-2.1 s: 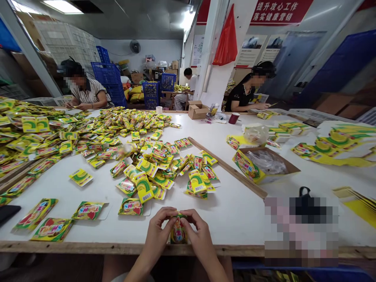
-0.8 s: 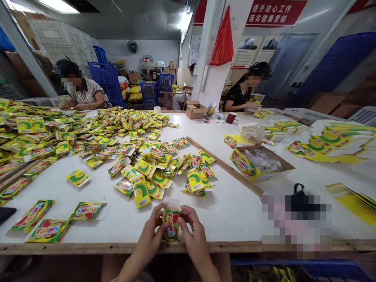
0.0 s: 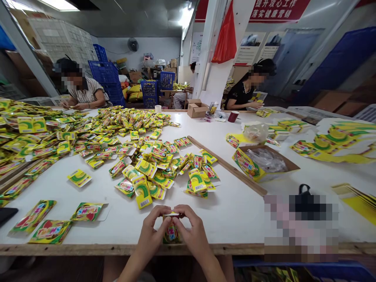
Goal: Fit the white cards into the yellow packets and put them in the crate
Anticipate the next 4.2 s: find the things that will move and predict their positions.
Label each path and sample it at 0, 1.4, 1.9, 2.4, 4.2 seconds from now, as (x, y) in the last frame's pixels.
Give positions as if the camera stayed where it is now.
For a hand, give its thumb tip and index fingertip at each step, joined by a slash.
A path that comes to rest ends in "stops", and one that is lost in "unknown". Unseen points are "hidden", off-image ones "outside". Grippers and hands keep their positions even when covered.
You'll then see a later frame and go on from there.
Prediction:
yellow-green packet: (143, 193) (143, 190) (177, 223) (173, 231) hidden
left hand: (169, 216)/(172, 213) (151, 196)/(140, 189) (167, 213)/(165, 202) (170, 217)/(170, 208) (158, 195)/(159, 187)
right hand: (176, 216)/(173, 213) (232, 242)/(230, 242) (176, 213)/(181, 200) (179, 211)/(177, 217) (225, 243)/(227, 249)

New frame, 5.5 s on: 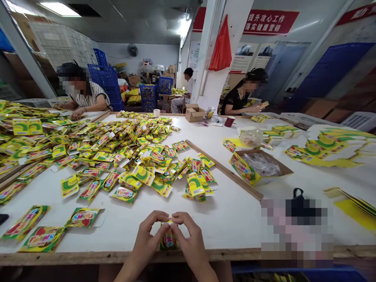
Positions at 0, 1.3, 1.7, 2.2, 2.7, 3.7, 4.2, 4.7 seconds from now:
yellow-green packet: (162, 186) (167, 188) (175, 219) (170, 231) (168, 232) (168, 234) hidden hidden
left hand: (168, 223)/(169, 221) (161, 190)/(171, 182) (168, 204)/(169, 197) (165, 217)/(170, 215) (164, 217)/(165, 207) (166, 221)/(168, 218) (132, 190)/(129, 180) (145, 179)/(146, 171)

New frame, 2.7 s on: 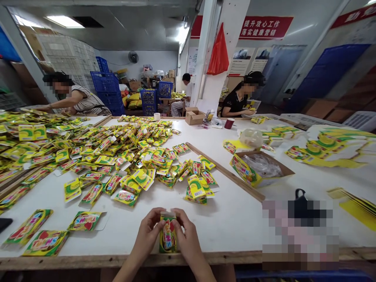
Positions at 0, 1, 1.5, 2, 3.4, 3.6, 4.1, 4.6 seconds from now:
yellow-green packet: (143, 179) (143, 179) (143, 179) (141, 181) (178, 235) (177, 233) (181, 235) hidden
left hand: (165, 220)/(165, 210) (167, 224)/(169, 221) (133, 193)/(130, 183) (145, 182)/(146, 174) (176, 224)/(178, 221) (176, 219)/(177, 218) (171, 225)/(173, 218) (129, 200)/(123, 198)
right hand: (174, 220)/(171, 211) (171, 221)/(168, 223) unknown

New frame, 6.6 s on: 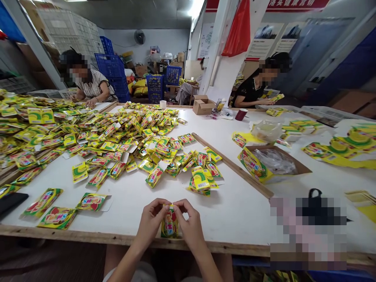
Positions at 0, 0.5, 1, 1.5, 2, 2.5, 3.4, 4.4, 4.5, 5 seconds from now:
yellow-green packet: (154, 176) (154, 176) (159, 180) (174, 221) (176, 224) (179, 221) (179, 228) (194, 230) (235, 260) hidden
left hand: (170, 206)/(170, 205) (174, 213)/(175, 209) (162, 186)/(157, 172) (170, 215)/(167, 201) (173, 213)/(175, 204) (174, 210)/(180, 204) (176, 217)/(180, 212) (175, 219)/(175, 203) (173, 216)/(173, 205) (174, 215)/(175, 213)
right hand: (174, 205)/(172, 208) (184, 215)/(181, 216) unknown

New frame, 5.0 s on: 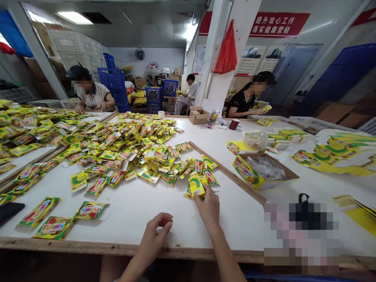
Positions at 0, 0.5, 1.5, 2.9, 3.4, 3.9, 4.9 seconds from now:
yellow-green packet: (196, 186) (180, 216) (173, 226) (168, 227) (185, 230) hidden hidden
yellow-green packet: (90, 211) (90, 211) (90, 211) (90, 211) (90, 211) (86, 210) (153, 222)
left hand: (172, 221)/(173, 219) (172, 212)/(167, 203) (169, 221)/(170, 207) (166, 216)/(169, 214) (155, 217)/(157, 205) (93, 217)/(107, 205) (153, 201)/(151, 207)
right hand: (197, 191)/(202, 185) (174, 231)/(166, 235) (179, 215)/(175, 213) (173, 214)/(172, 214) (194, 218)/(191, 222) unknown

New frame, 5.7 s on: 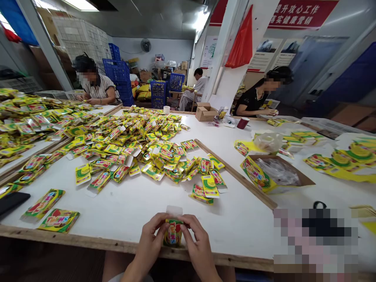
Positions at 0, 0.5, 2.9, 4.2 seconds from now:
yellow-green packet: (83, 174) (83, 174) (95, 173) (113, 210)
yellow-green packet: (100, 180) (100, 180) (110, 185) (128, 215)
left hand: (168, 223)/(172, 215) (168, 221)/(174, 212) (116, 163)/(113, 158) (167, 211)/(169, 194)
right hand: (183, 223)/(177, 218) (184, 218)/(181, 215) (206, 226)/(205, 229) (189, 202)/(191, 194)

